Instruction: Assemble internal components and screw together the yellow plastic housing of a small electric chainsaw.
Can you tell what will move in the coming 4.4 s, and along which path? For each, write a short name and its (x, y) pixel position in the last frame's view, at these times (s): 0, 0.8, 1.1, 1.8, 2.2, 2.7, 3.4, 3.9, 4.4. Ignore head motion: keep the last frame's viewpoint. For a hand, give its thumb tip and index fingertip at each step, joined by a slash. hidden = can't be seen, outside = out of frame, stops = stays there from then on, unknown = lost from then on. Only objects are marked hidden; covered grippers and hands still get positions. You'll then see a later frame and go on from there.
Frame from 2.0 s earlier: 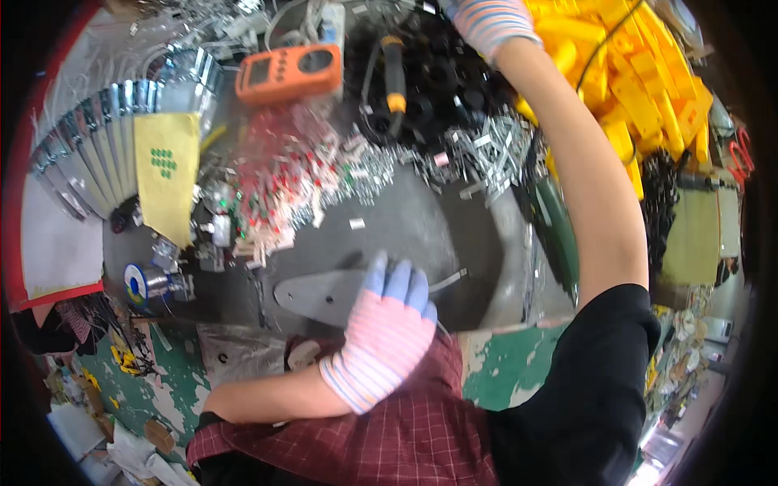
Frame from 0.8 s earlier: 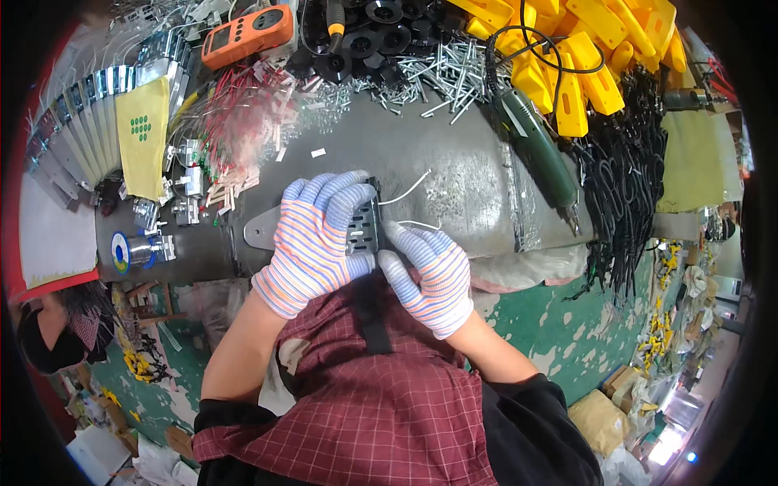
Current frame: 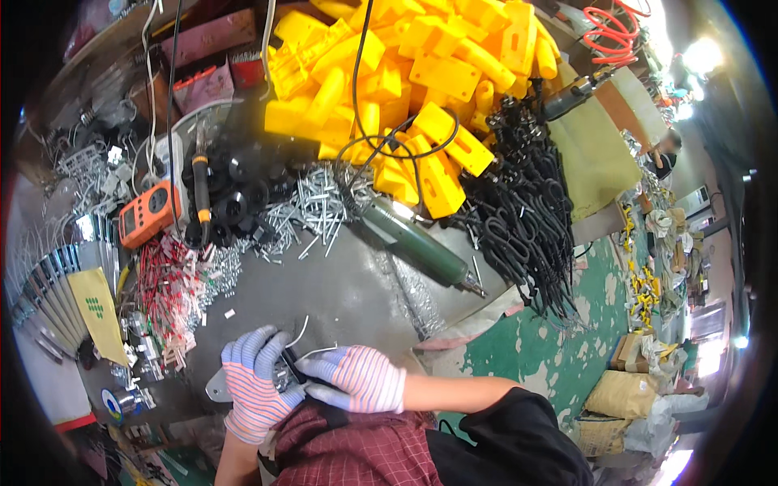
yellow housing half with round holes: hidden (577, 20) (467, 65) (266, 417) (167, 399) (212, 335) (230, 324) (261, 334) (198, 331)
yellow housing cover half: hidden (586, 22) (498, 50) (309, 426) (483, 189) (461, 219) stops
left hand: (312, 385)/(282, 339) (309, 388)/(288, 343) (313, 409)/(275, 352) (309, 432)/(298, 387) (191, 409)/(184, 363) (185, 361)/(195, 330) (231, 354)/(208, 331) (247, 363)/(224, 340) (205, 367)/(181, 345)
right hand: (314, 391)/(306, 366) (584, 54)/(589, 53) (515, 148)/(483, 123) (307, 453)/(251, 378) (443, 225)/(500, 173) (360, 251)/(356, 237) (289, 297)/(284, 281) (283, 341)/(276, 322) (356, 238)/(357, 235)

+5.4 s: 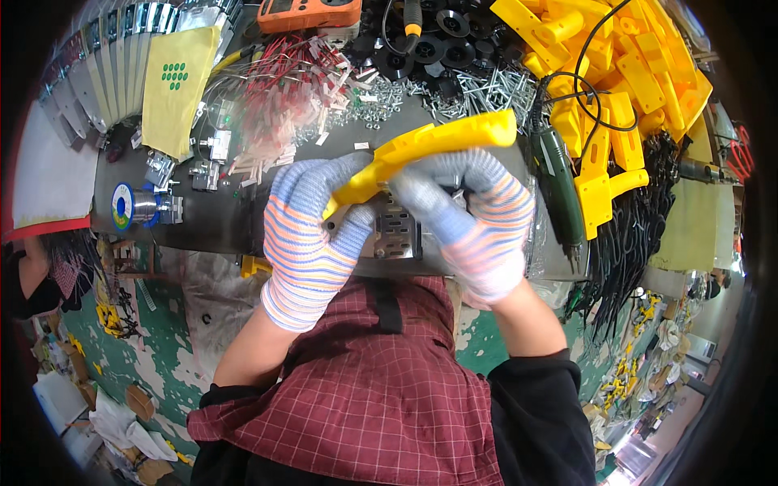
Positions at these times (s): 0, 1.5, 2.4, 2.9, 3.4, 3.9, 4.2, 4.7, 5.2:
grey metal blade plate with perforated bracket: (371, 233) (338, 227) (328, 227) (312, 222) (311, 224) (317, 221) (314, 221) (302, 216) (323, 215)
black plastic spacer plate: (418, 237) (415, 224) hidden hidden hidden (385, 241) (377, 242) (383, 231) (387, 219)
yellow housing half with round holes: (395, 158) (448, 216) (446, 218) (427, 217) (427, 218) (425, 213) (420, 213) (420, 214) (425, 217)
green electric screwdriver: (556, 185) (556, 185) (556, 185) (555, 174) (617, 189) (554, 255) (544, 249) stops
left hand: (363, 206)/(358, 165) (425, 276)/(423, 168) (424, 273)/(433, 183) (405, 268)/(422, 201) (406, 271)/(420, 205) (408, 268)/(426, 201) (400, 265)/(424, 202) (398, 267)/(416, 200) (346, 130)/(356, 117)
right hand: (394, 196)/(398, 182) (460, 240)/(469, 200) (463, 266)/(472, 254) (561, 215)/(576, 190) (602, 192)/(598, 172) (608, 243)/(593, 217) (597, 239)/(580, 215) (594, 238)/(581, 215) (601, 239)/(585, 201)

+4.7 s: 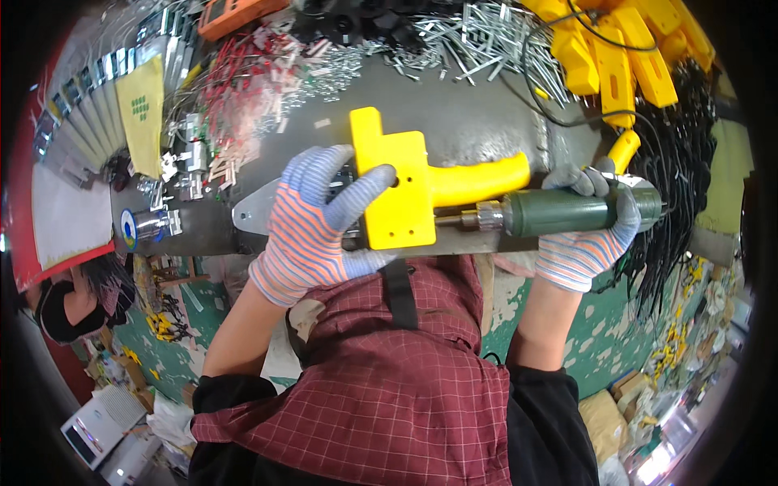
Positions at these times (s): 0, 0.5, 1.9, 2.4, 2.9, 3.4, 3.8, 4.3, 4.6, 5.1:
grey metal blade plate with perforated bracket: (280, 208) (300, 203) (297, 200) (295, 199) (296, 198) (295, 196) (315, 214) (318, 214) (300, 207) (300, 207)
black plastic spacer plate: (363, 210) (370, 197) (367, 193) (363, 191) (362, 191) (357, 187) (351, 212) (354, 211) (352, 195) (352, 195)
green electric screwdriver: (565, 211) (567, 208) (575, 217) (568, 217) (568, 215) (564, 213) (575, 162) (552, 151) (559, 151) (562, 152)
left hand: (385, 249)/(386, 172) (307, 110)/(315, 93) (354, 237)/(342, 234) (354, 239)/(345, 230) (352, 238)/(350, 226) (354, 234)/(349, 224) (344, 161)/(340, 116) (344, 165)/(338, 113) (312, 117)/(324, 98) (328, 101)/(325, 93)
right hand: (627, 195)/(609, 166) (637, 196)/(612, 147) (655, 219)/(629, 155) (649, 221)/(629, 171) (650, 215)/(626, 168) (639, 207)/(619, 163) (650, 159)/(627, 119) (620, 134)/(599, 115) (630, 135)/(603, 101) (632, 132)/(604, 103)

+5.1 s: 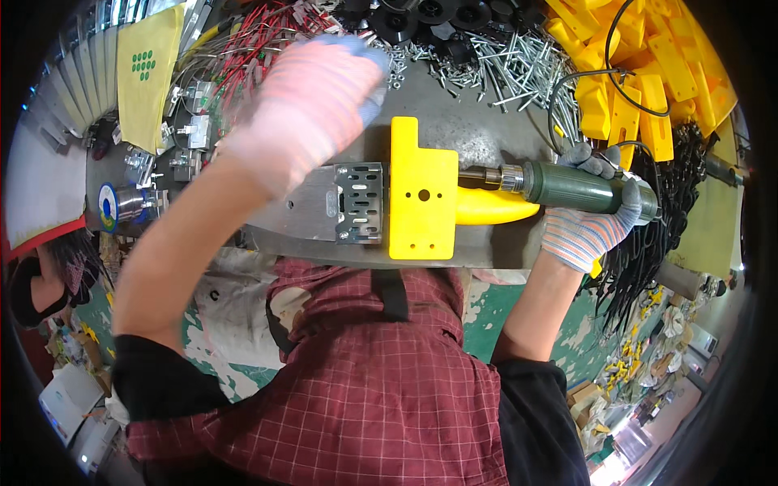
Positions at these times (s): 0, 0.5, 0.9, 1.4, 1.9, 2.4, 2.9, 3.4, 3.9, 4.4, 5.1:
grey metal blade plate with perforated bracket: (316, 204) (305, 206) (307, 205) (305, 205) (301, 205) (304, 196) (302, 196) (301, 195) (306, 150) (292, 226) (304, 223)
black plastic spacer plate: (385, 203) (386, 203) (386, 204) (383, 203) (382, 203) (379, 197) (371, 203) (372, 198) (353, 152) hidden hidden
yellow housing half with round holes: (430, 200) (430, 200) (431, 200) (430, 200) (430, 200) (424, 191) (407, 187) (409, 189) (390, 90) (411, 219) (443, 206)
green electric screwdriver: (574, 191) (576, 191) (575, 194) (574, 194) (575, 189) (587, 224) (559, 234) (572, 233) (561, 117) (564, 132) (564, 132)
left hand: (366, 98)/(363, 88) (358, 185)/(352, 174) (358, 185)/(357, 171) (359, 178)/(358, 166) (361, 182)/(365, 162) (362, 229)/(354, 211) (361, 231)/(354, 221) (367, 240)/(357, 224) (288, 169)/(282, 136) (361, 235)/(360, 200) (414, 274)/(419, 253)
right hand: (635, 185)/(615, 153) (637, 189)/(618, 158) (636, 195)/(620, 169) (633, 195)/(617, 170) (631, 188)/(615, 161) (648, 226)/(632, 184) (618, 229)/(604, 197) (633, 229)/(618, 188) (542, 140)/(584, 99) (469, 204)/(459, 176) (474, 182)/(475, 172)

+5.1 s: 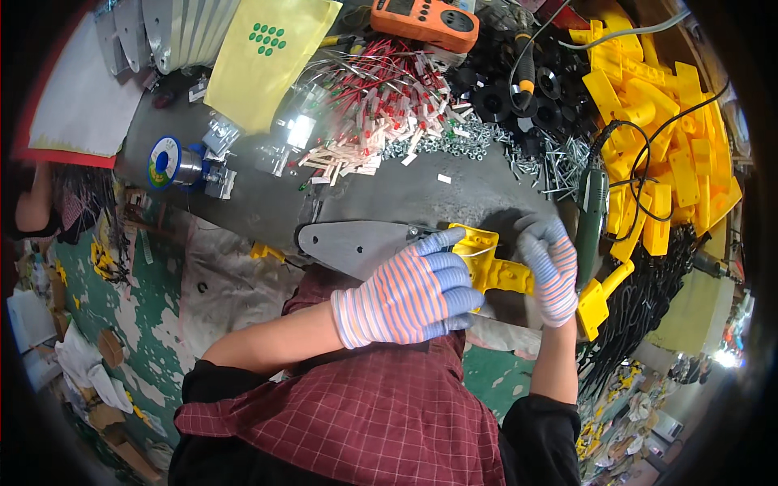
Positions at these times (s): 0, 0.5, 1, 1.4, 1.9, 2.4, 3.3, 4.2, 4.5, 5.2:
grey metal blade plate with perforated bracket: (371, 249) (381, 252) (381, 252) (381, 252) (381, 252) (381, 252) (381, 252) (352, 244) (351, 247) (348, 251)
yellow housing half with round holes: (484, 265) (472, 268) (464, 274) (464, 274) (464, 274) (464, 274) (464, 274) (472, 271) stops
green indicator light with wires: hidden hidden (415, 296) (492, 273) (497, 267) hidden hidden hidden hidden hidden
red indicator light with wires: hidden hidden hidden hidden hidden (405, 178) (405, 184) (508, 237) (505, 237) (497, 209)
left hand: (459, 314)/(469, 298) (315, 139)/(303, 127) (390, 301)/(404, 291) (353, 150)/(372, 141) (376, 137)/(388, 112) (384, 184)/(379, 163) (380, 188)/(377, 166) (456, 282)/(450, 245) (455, 288)/(452, 254) (457, 289)/(456, 256)
right hand: (516, 251)/(517, 243) (512, 257)/(516, 249) (426, 308)/(422, 281) (495, 290)/(493, 274) (510, 282)/(513, 267) (482, 250)/(485, 240) (472, 245)/(477, 236) (512, 282)/(512, 269) (500, 260)/(505, 250) (486, 252)/(490, 239)

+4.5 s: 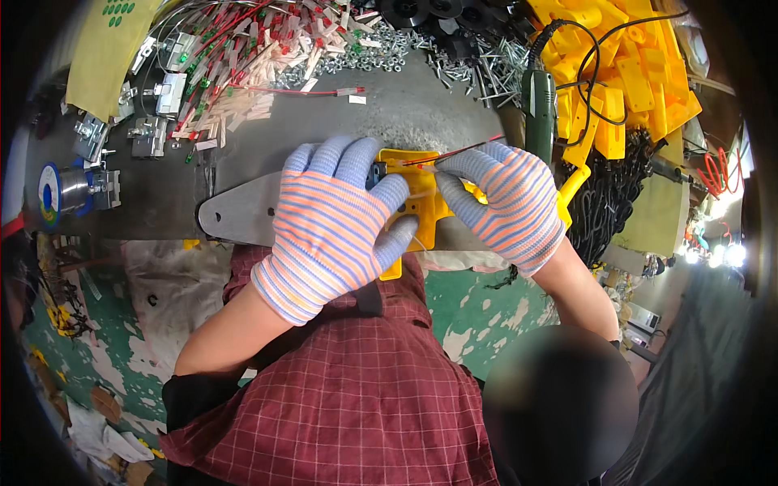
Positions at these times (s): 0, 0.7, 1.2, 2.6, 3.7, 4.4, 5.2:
grey metal blade plate with perforated bracket: (267, 210) (265, 216) (321, 225) (358, 309) (254, 214) (268, 216) (248, 215)
yellow housing half with round holes: (416, 200) (413, 203) (411, 212) (390, 288) (398, 205) (408, 223) (397, 214)
red indicator light with wires: (447, 154) (430, 123) (427, 178) hidden (411, 170) (447, 180) (433, 177)
left hand: (400, 227)/(386, 188) (402, 228)/(392, 189) (382, 244)/(375, 154) (383, 328)/(363, 277) (381, 214)/(378, 184) (419, 188)/(418, 167) (374, 174)/(379, 158)
right hand: (447, 183)/(450, 170) (427, 176)/(429, 160) (495, 228)/(496, 213) (394, 296)/(396, 260) (428, 191)/(453, 177) (471, 197)/(468, 174) (433, 198)/(443, 172)

